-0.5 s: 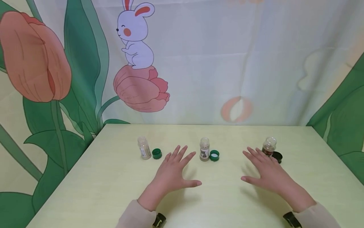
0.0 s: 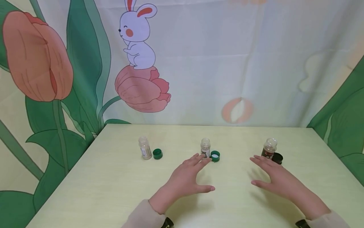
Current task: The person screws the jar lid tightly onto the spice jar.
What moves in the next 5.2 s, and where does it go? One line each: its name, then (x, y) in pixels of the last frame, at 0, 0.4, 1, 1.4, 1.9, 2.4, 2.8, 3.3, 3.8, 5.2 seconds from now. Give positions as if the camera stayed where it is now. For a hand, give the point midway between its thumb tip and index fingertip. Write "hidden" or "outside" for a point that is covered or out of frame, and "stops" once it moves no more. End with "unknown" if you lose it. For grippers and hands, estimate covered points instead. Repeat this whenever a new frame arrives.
left hand: (205, 166) (217, 165) (228, 158) (236, 151) (245, 144) (249, 143) (250, 144) (254, 146) (257, 149) (256, 149)
right hand: (239, 163) (247, 165) (262, 165) (269, 159) (269, 152) (267, 152) (266, 152) (265, 153) (262, 154) (266, 152)

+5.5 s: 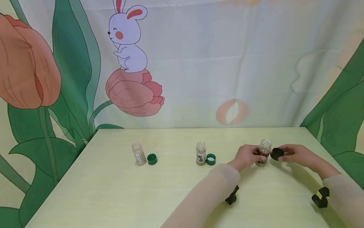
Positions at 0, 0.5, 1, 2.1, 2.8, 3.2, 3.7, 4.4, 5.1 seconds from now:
black jar lid: (277, 154) (279, 147) (278, 146) (278, 143) (275, 139) (272, 139) (268, 140) (267, 143) (267, 143)
right hand: (264, 149) (265, 143) (262, 141) (263, 138) (257, 135) (255, 136) (252, 136) stops

